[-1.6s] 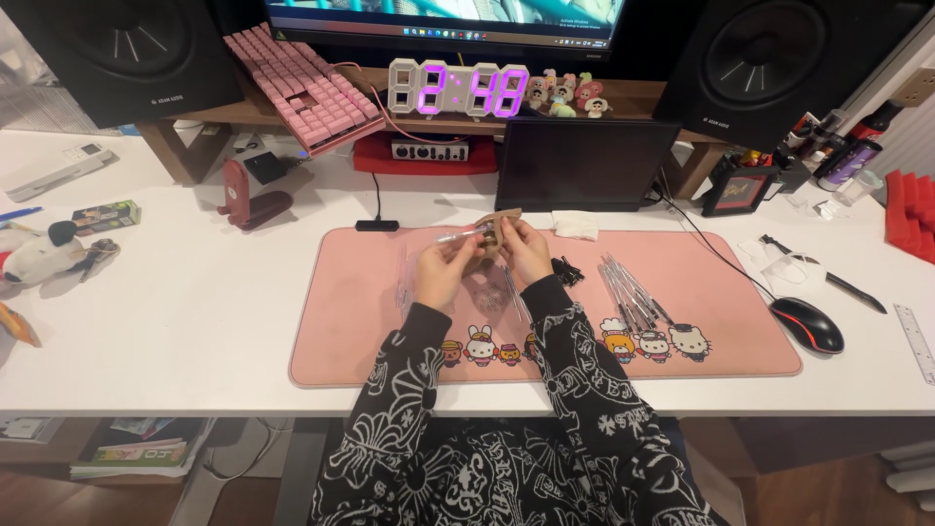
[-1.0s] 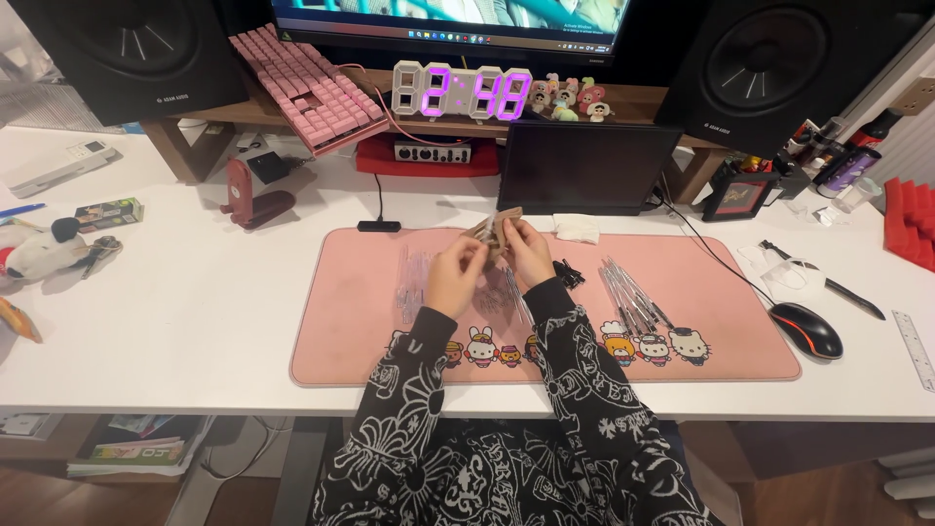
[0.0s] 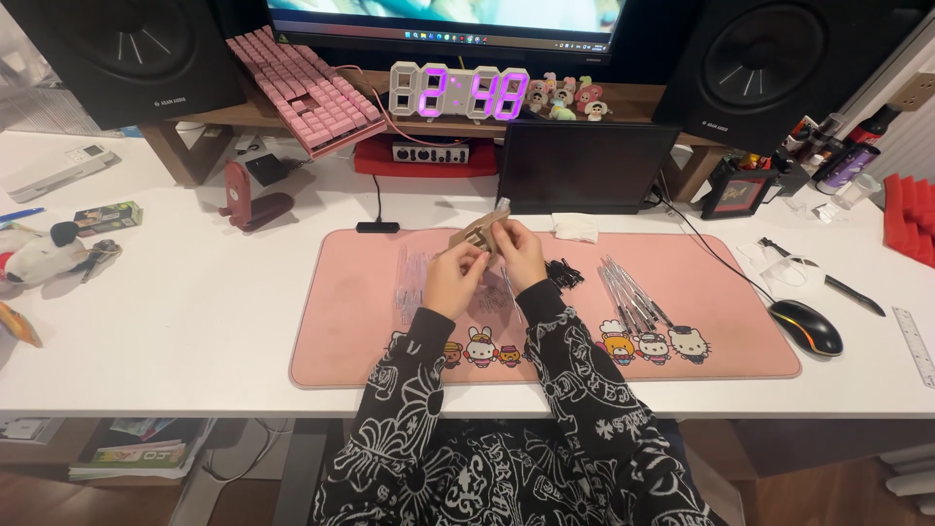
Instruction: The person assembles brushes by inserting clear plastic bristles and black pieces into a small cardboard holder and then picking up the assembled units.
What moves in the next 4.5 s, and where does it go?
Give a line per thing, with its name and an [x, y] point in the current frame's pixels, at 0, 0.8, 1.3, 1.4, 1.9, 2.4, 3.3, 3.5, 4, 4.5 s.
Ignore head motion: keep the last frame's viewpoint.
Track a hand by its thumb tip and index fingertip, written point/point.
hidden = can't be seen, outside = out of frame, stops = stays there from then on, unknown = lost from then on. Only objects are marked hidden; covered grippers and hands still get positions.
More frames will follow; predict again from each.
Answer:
clear plastic pen barrel: [494, 225] [496, 250] [496, 242] [496, 242] [492, 225] [465, 219] [467, 226] [468, 225] [461, 217] [461, 226]
left hand: [489, 256]/[491, 260] [491, 268]/[494, 267] [488, 260]/[490, 267] [486, 262]/[488, 264] [483, 255]/[482, 257] [455, 244]/[459, 243] [452, 233]/[449, 233] stops
right hand: [494, 223]/[490, 221] [519, 210]/[513, 211] [518, 213]/[514, 215] [518, 213]/[514, 217] [489, 227]/[487, 228] [512, 211]/[508, 210] [473, 295]/[475, 288] [472, 292]/[476, 286] [493, 240]/[496, 235] [528, 216]/[525, 212]

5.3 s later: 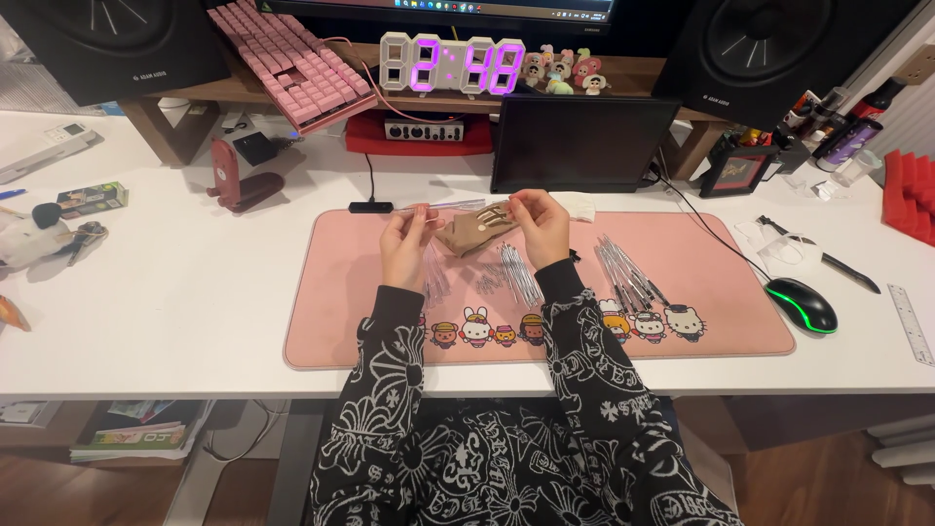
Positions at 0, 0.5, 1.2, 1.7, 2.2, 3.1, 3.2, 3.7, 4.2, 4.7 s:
clear plastic pen barrel: [450, 206] [456, 209] [461, 209] [462, 210] [478, 211] [496, 223] stops
left hand: [422, 209]/[426, 205] [426, 209]/[430, 205] [429, 209]/[432, 206] [435, 210]/[438, 207] [453, 221]/[454, 216] [482, 248]/[484, 244] stops

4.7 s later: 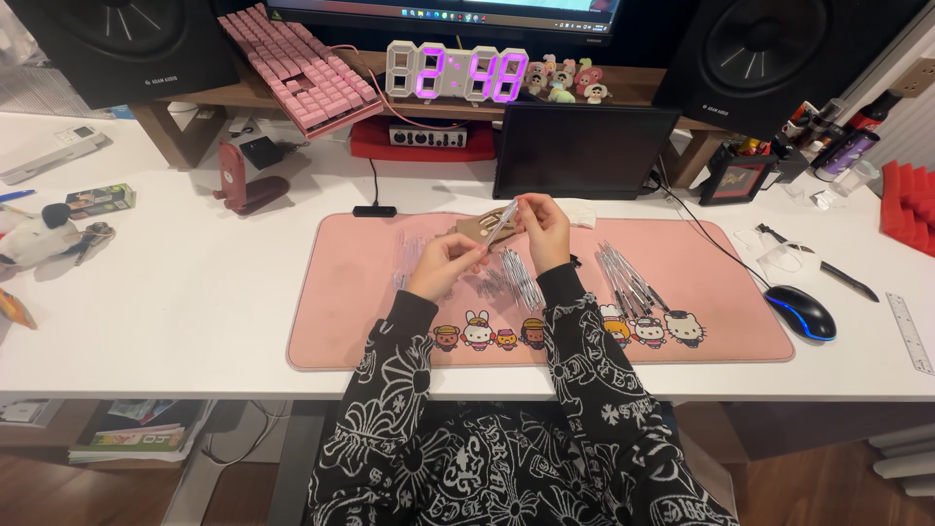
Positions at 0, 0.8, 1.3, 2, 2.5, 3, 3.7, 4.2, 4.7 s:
clear plastic pen barrel: [498, 228] [485, 237] [498, 281] [503, 327] [496, 331] stops
thin white pen refill: hidden hidden hidden hidden hidden hidden [521, 239] [488, 220] [432, 206]
left hand: [486, 251]/[487, 250] [491, 249]/[494, 243] [498, 294]/[498, 285] [497, 338]/[493, 327] [493, 340]/[493, 325] [492, 339]/[495, 321] [498, 300]/[494, 298] [477, 235]/[487, 243] [441, 225]/[446, 230]
right hand: [522, 202]/[516, 197] [488, 224]/[485, 213] [564, 225]/[563, 216] [558, 267]/[557, 264] [531, 279]/[533, 279] [532, 272]/[539, 274] [521, 258]/[533, 258] [488, 219]/[491, 206] [498, 214]/[515, 210]

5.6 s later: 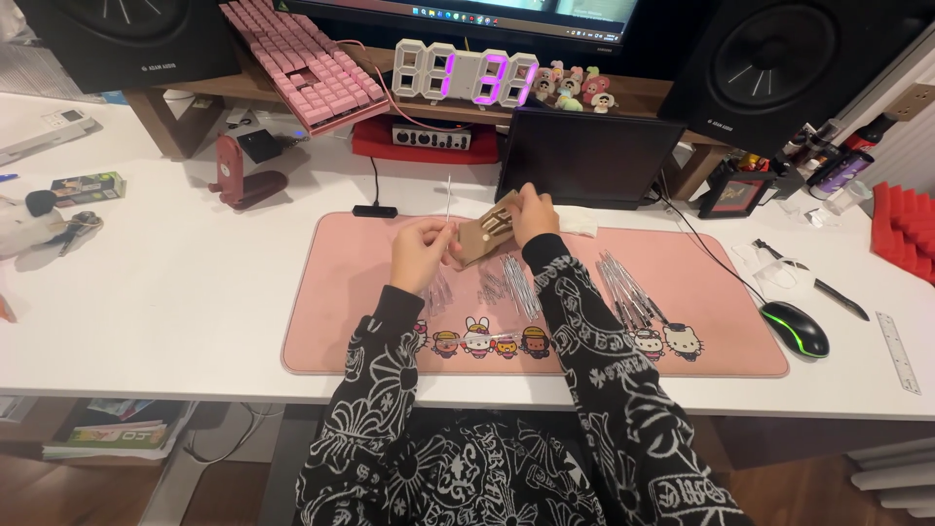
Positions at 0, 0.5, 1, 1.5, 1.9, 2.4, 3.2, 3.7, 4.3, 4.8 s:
thin white pen refill: [449, 206] [484, 204] [487, 205] [498, 206] [495, 206] [491, 205] [497, 206] [497, 216] [490, 224] [482, 228]
left hand: [456, 226]/[461, 229] [489, 226]/[489, 233] [482, 233]/[486, 235] [484, 241]/[486, 236] [479, 236]/[487, 238] [479, 235]/[483, 235] [485, 237]/[486, 239] [487, 238]/[488, 243] [481, 236]/[482, 237] [474, 233]/[474, 234]
right hand: [510, 208]/[520, 204] [490, 210]/[505, 209] [488, 216]/[486, 210] [487, 217]/[489, 222] [485, 220]/[482, 221] [487, 219]/[481, 219] [489, 216]/[486, 219] [499, 211]/[495, 211] [503, 206]/[496, 206] [505, 206]/[498, 205]

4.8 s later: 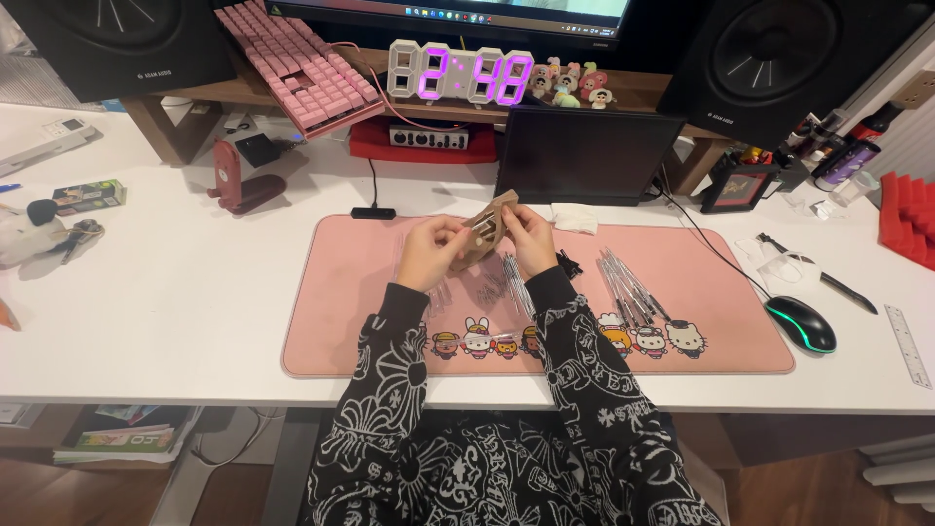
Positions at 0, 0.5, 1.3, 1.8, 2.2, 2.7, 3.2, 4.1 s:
thin white pen refill: [476, 228] [463, 215] [454, 219] [489, 213] [485, 232] [489, 208] [488, 222] [489, 236]
left hand: [469, 233]/[469, 234] [454, 210]/[455, 203] [445, 208]/[452, 211] [482, 238]/[485, 237] [485, 238]/[486, 238] [477, 238]/[479, 232] [482, 242]/[484, 237] [485, 246]/[488, 244]
right hand: [499, 205]/[492, 205] [487, 212]/[483, 211] [492, 211]/[490, 212] [482, 218]/[480, 219] [494, 209]/[491, 213] [481, 220]/[480, 220] [492, 212]/[491, 215] [502, 208]/[501, 209]

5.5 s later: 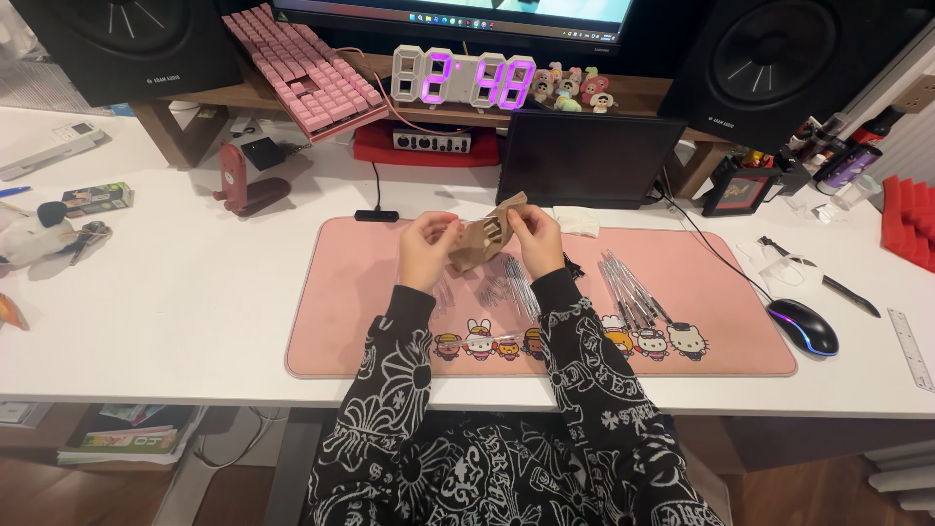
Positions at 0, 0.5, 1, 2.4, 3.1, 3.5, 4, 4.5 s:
brown cloth with printed logo: [486, 234] [484, 235] [481, 239] [494, 229] [479, 209] [475, 227] stops
thin white pen refill: [459, 221] [451, 223] [459, 224] [477, 223] [463, 199] [468, 204] [497, 234] [540, 216]
left hand: [459, 224]/[457, 215] [473, 223]/[477, 222] [448, 214]/[458, 216] [469, 233]/[475, 234] [453, 220]/[461, 222] [461, 223]/[468, 225] [486, 237]/[492, 244] [511, 351]/[503, 330]
right hand: [506, 210]/[505, 212] [483, 224]/[488, 224] [490, 220]/[492, 222] [514, 203]/[512, 202] [500, 181]/[498, 177] [494, 199]/[496, 177] [504, 226]/[502, 214] [551, 208]/[538, 208]

